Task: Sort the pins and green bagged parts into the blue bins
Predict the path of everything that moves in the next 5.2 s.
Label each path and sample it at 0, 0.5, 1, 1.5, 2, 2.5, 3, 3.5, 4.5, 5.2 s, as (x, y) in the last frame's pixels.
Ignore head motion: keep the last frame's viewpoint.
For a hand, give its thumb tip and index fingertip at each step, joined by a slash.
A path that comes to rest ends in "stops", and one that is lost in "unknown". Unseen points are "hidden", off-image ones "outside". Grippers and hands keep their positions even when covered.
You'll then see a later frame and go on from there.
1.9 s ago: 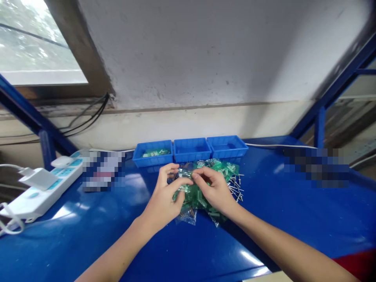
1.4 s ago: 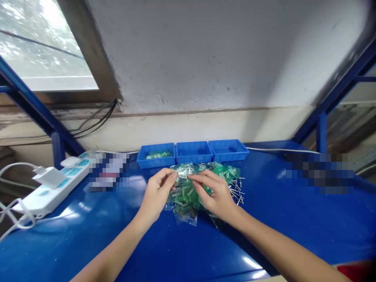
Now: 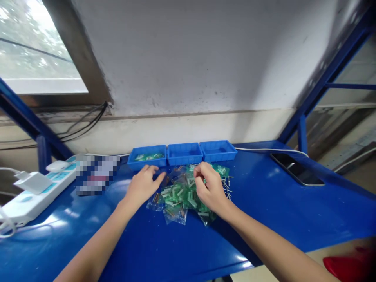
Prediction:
clear bag of green parts: (179, 192) (179, 192) (179, 192) (179, 192) (179, 192) (179, 192) (176, 176) (167, 170) (121, 142) (146, 159)
clear bag of green parts: hidden hidden hidden hidden hidden hidden hidden (161, 193) (161, 193) (168, 172)
small clear bag of pins: (165, 182) (162, 181) (180, 175) (177, 175) (210, 152) (174, 157) stops
left hand: (165, 170)/(160, 169) (160, 177)/(161, 175) (181, 185)/(186, 182) (174, 179)/(179, 178) (178, 187)/(178, 182) (171, 187)/(169, 185) (174, 184)/(175, 182) (166, 171)/(166, 170) (124, 147)/(121, 139) (161, 174)/(161, 174)
right hand: (201, 178)/(198, 182) (187, 187)/(180, 186) (189, 173)/(187, 177) (186, 178)/(182, 184) (215, 149)/(219, 152) (191, 157)/(192, 155) (180, 169)/(183, 162) (180, 177)/(175, 175) (182, 173)/(174, 171) (177, 169)/(173, 178)

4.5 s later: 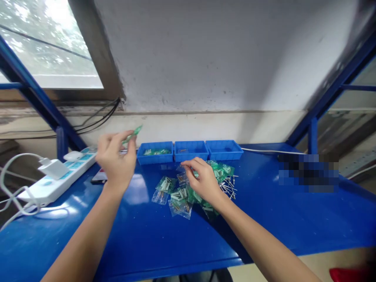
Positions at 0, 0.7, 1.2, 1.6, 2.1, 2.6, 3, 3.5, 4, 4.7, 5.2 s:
clear bag of green parts: (133, 135) (155, 152) (155, 152) (155, 152) (155, 152) (155, 152) hidden hidden hidden hidden hidden
clear bag of green parts: (166, 185) (174, 165) (175, 169) (178, 167) (171, 170) (149, 151) stops
small clear bag of pins: (160, 197) (160, 197) (160, 197) (160, 197) (160, 197) (160, 197) (163, 191) (172, 178) (169, 176) (166, 175) (138, 122)
left hand: (135, 140)/(132, 132) (167, 168)/(167, 168) (167, 163)/(178, 175) (173, 171)/(174, 171) (166, 162)/(175, 174) (153, 153)/(148, 145) (164, 193)/(162, 186) (171, 185)/(175, 188) (168, 175)/(168, 182) (160, 170)/(171, 183) (139, 127)/(140, 122)
right hand: (187, 168)/(180, 166) (182, 164)/(178, 172) (185, 171)/(183, 171) (184, 169)/(182, 173) (185, 173)/(176, 167) (191, 168)/(183, 165) (181, 174)/(175, 177) (175, 175)/(176, 172) (175, 184)/(167, 187) (177, 177)/(172, 180) (190, 165)/(185, 164)

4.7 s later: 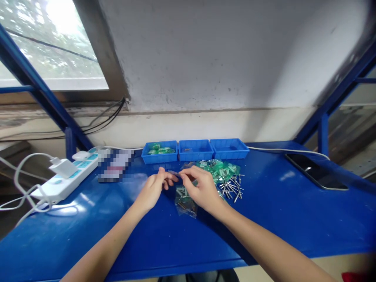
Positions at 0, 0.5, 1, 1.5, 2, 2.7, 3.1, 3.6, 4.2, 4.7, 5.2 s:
clear bag of green parts: (184, 195) (184, 195) (183, 190) (183, 184) (183, 169) (185, 165) (178, 177) (185, 168) (154, 148) (158, 144) (158, 144)
small clear bag of pins: (173, 173) (145, 120) (166, 149) (166, 149) (166, 149) (166, 149) (166, 149) (166, 149) hidden hidden hidden
left hand: (167, 168)/(177, 181) (146, 126)/(146, 121) (188, 197)/(185, 189) (182, 182)/(188, 181) (175, 164)/(184, 178) (183, 174)/(185, 175) (175, 164)/(176, 173) (185, 180)/(189, 174) (153, 151)/(153, 148) (190, 177)/(188, 172) (184, 177)/(186, 173)
right hand: (184, 176)/(179, 178) (197, 164)/(192, 162) (191, 168)/(188, 172) (184, 174)/(184, 173) (192, 168)/(186, 166) (190, 163)/(193, 178) (186, 176)/(176, 172) (188, 165)/(190, 176) (189, 171)/(185, 161) (204, 159)/(201, 158) (191, 171)/(189, 169)

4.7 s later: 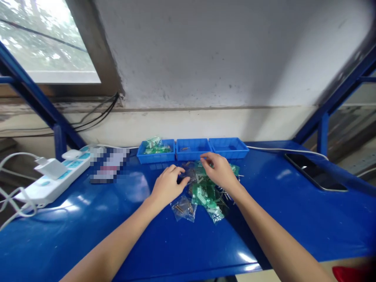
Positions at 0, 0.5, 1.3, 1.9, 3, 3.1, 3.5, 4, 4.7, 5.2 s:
small clear bag of pins: (189, 169) (184, 173) (186, 166) (188, 164) (194, 162) (214, 146) (192, 149) stops
left hand: (186, 179)/(184, 173) (180, 179)/(182, 174) (178, 163)/(182, 176) (182, 173)/(187, 173) (182, 171)/(186, 163) (185, 176)/(187, 172) (191, 186)/(187, 183) (192, 184)/(189, 192) (184, 181)/(183, 185) (183, 174)/(182, 177)
right hand: (202, 160)/(199, 158) (188, 172)/(186, 171) (191, 166)/(192, 166) (189, 165)/(187, 170) (198, 160)/(200, 154) (220, 150)/(227, 139) (197, 161)/(197, 161) (192, 182)/(188, 172) (194, 187)/(188, 173) (191, 166)/(193, 164)

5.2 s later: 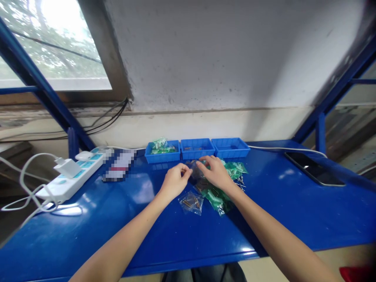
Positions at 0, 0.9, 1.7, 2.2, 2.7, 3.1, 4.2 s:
small clear bag of pins: (197, 170) (196, 167) (192, 168) (191, 161) (199, 164) (265, 122) (199, 148)
small clear bag of pins: hidden hidden hidden hidden hidden (197, 170) (191, 164)
left hand: (190, 171)/(189, 174) (185, 175)/(190, 182) (187, 169)/(193, 172) (189, 162)/(191, 167) (190, 170)/(194, 163) (198, 178)/(196, 172) (186, 162)/(189, 175)
right hand: (197, 163)/(198, 162) (199, 160)/(199, 158) (196, 160)/(193, 160) (200, 169)/(193, 169) (202, 156)/(202, 160) (255, 119)/(252, 119) (198, 164)/(197, 166)

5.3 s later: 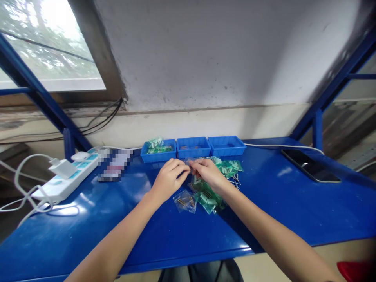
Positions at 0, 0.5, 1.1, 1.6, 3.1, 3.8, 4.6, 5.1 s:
small clear bag of pins: (189, 164) (188, 158) (187, 162) (187, 167) (186, 161) (194, 148) (191, 147) (191, 147)
left hand: (188, 172)/(190, 173) (187, 165)/(188, 169) (185, 166)/(185, 168) (183, 169)/(184, 174) (182, 163)/(182, 164) (183, 170)/(185, 164) (183, 167)/(186, 168) (186, 170)/(189, 168)
right hand: (188, 159)/(192, 172) (190, 159)/(191, 164) (189, 160)/(189, 165) (190, 158)/(189, 166) (191, 160)/(188, 166) (208, 148)/(203, 146) (201, 159)/(195, 158) (194, 153)/(194, 157)

